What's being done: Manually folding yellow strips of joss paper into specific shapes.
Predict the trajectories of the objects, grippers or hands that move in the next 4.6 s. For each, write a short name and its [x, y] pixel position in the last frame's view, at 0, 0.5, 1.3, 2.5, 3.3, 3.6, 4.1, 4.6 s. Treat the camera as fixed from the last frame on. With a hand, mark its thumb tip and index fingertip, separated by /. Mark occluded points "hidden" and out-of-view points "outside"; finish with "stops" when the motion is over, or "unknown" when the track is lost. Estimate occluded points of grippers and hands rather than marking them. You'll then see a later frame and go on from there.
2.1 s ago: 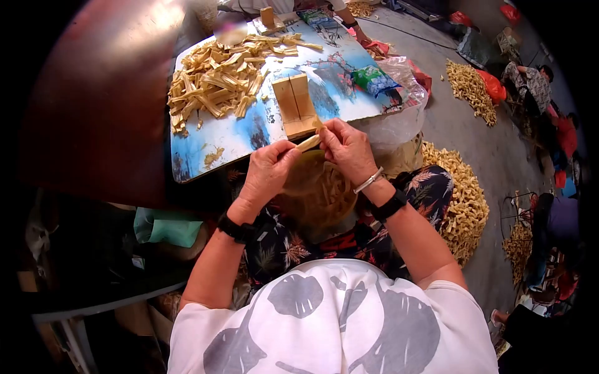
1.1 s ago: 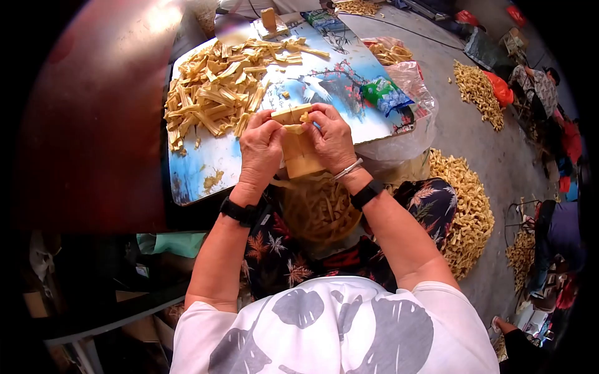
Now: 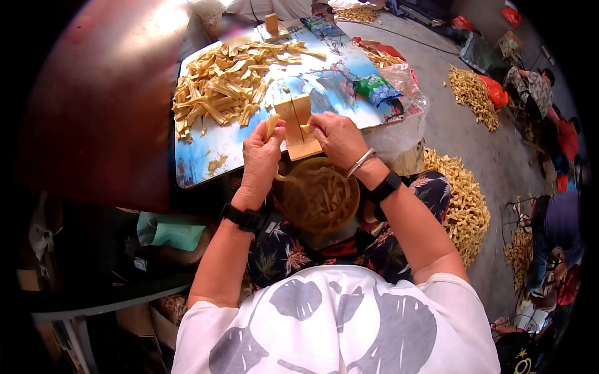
long yellow paper strip: [272, 126] [289, 114] [251, 172] [347, 213] [354, 209] [347, 214] [333, 215] [335, 207]
short folded yellow paper piece: [307, 128] [302, 120] [355, 178] hidden hidden hidden hidden hidden
left hand: [283, 126]/[286, 124] [293, 119]/[292, 120] [235, 126]/[242, 124] [336, 200]/[345, 206] [343, 221]/[353, 209] [341, 213]/[349, 204] [332, 207]/[327, 197] [319, 205]/[323, 203]
right hand: [313, 126]/[315, 126] [305, 119]/[308, 118] [356, 174]/[355, 166] [343, 221]/[345, 214] [355, 199]/[352, 202] [347, 212]/[344, 208] [344, 211]/[339, 210] [353, 210]/[352, 213]

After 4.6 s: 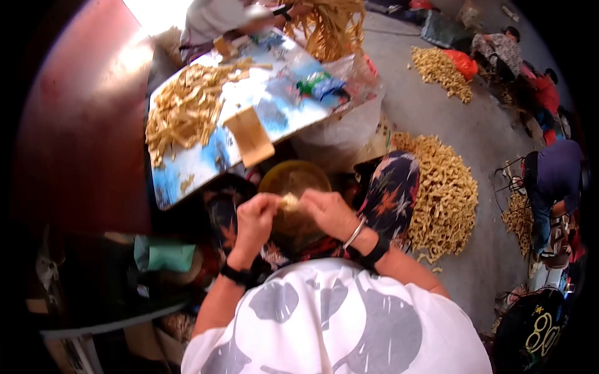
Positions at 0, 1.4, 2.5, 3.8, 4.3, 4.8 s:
long yellow paper strip: [289, 202] [292, 197] [243, 136] [249, 178] [273, 201] [272, 199]
short folded yellow paper piece: hidden hidden hidden [276, 171] [288, 183] [289, 193]
left hand: [274, 203]/[278, 201] [284, 210]/[286, 215] [234, 145]/[233, 147] [266, 177]/[266, 171] [293, 201]/[285, 195] [290, 200]/[286, 195]
right hand: [304, 202]/[306, 205] [280, 211]/[284, 204] [258, 122]/[261, 122] [272, 167]/[275, 173] [286, 176]/[287, 183] [293, 183]/[291, 189]

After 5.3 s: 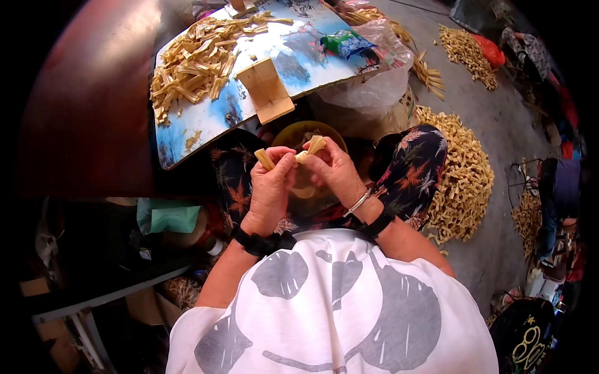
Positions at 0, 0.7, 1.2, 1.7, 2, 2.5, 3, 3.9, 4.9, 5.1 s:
long yellow paper strip: [266, 160] [266, 163] [269, 161] [263, 161] [266, 158] [243, 123] [235, 82] [239, 77] [240, 130] [236, 141]
short folded yellow paper piece: [304, 155] [302, 158] [299, 161] [291, 155] [297, 152] [278, 114] [261, 80] [260, 74] [307, 93] [323, 120]
left hand: [290, 154]/[292, 151] [285, 151]/[296, 145] [289, 150]/[299, 145] [282, 149]/[291, 144] [282, 150]/[287, 145] [259, 120]/[262, 122] [250, 83]/[246, 75] [253, 75]/[255, 76] [220, 77]/[216, 78] [194, 95]/[205, 91]
right hand: [309, 152]/[307, 150] [309, 147]/[302, 150] [304, 144]/[301, 154] [297, 147]/[291, 150] [300, 134]/[293, 142] [270, 130]/[281, 131] [266, 78]/[275, 78] [263, 73]/[267, 73] [303, 75]/[290, 87] [322, 109]/[310, 103]

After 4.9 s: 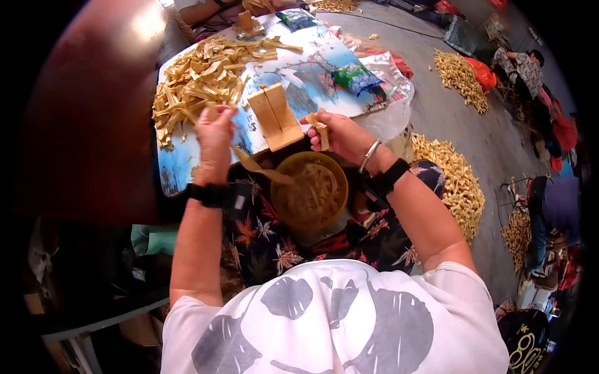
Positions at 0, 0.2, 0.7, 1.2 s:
long yellow paper strip: [251, 165] [248, 177] [298, 194] [311, 197]
short folded yellow paper piece: [320, 132] [333, 159] [325, 191] [323, 189]
left hand: [233, 107]/[228, 107] [207, 125]/[218, 122] [316, 197]/[318, 188] [327, 198]/[329, 195]
right hand: [318, 113]/[303, 123] [334, 149]/[322, 141] [329, 186]/[321, 166] [324, 193]/[320, 186]

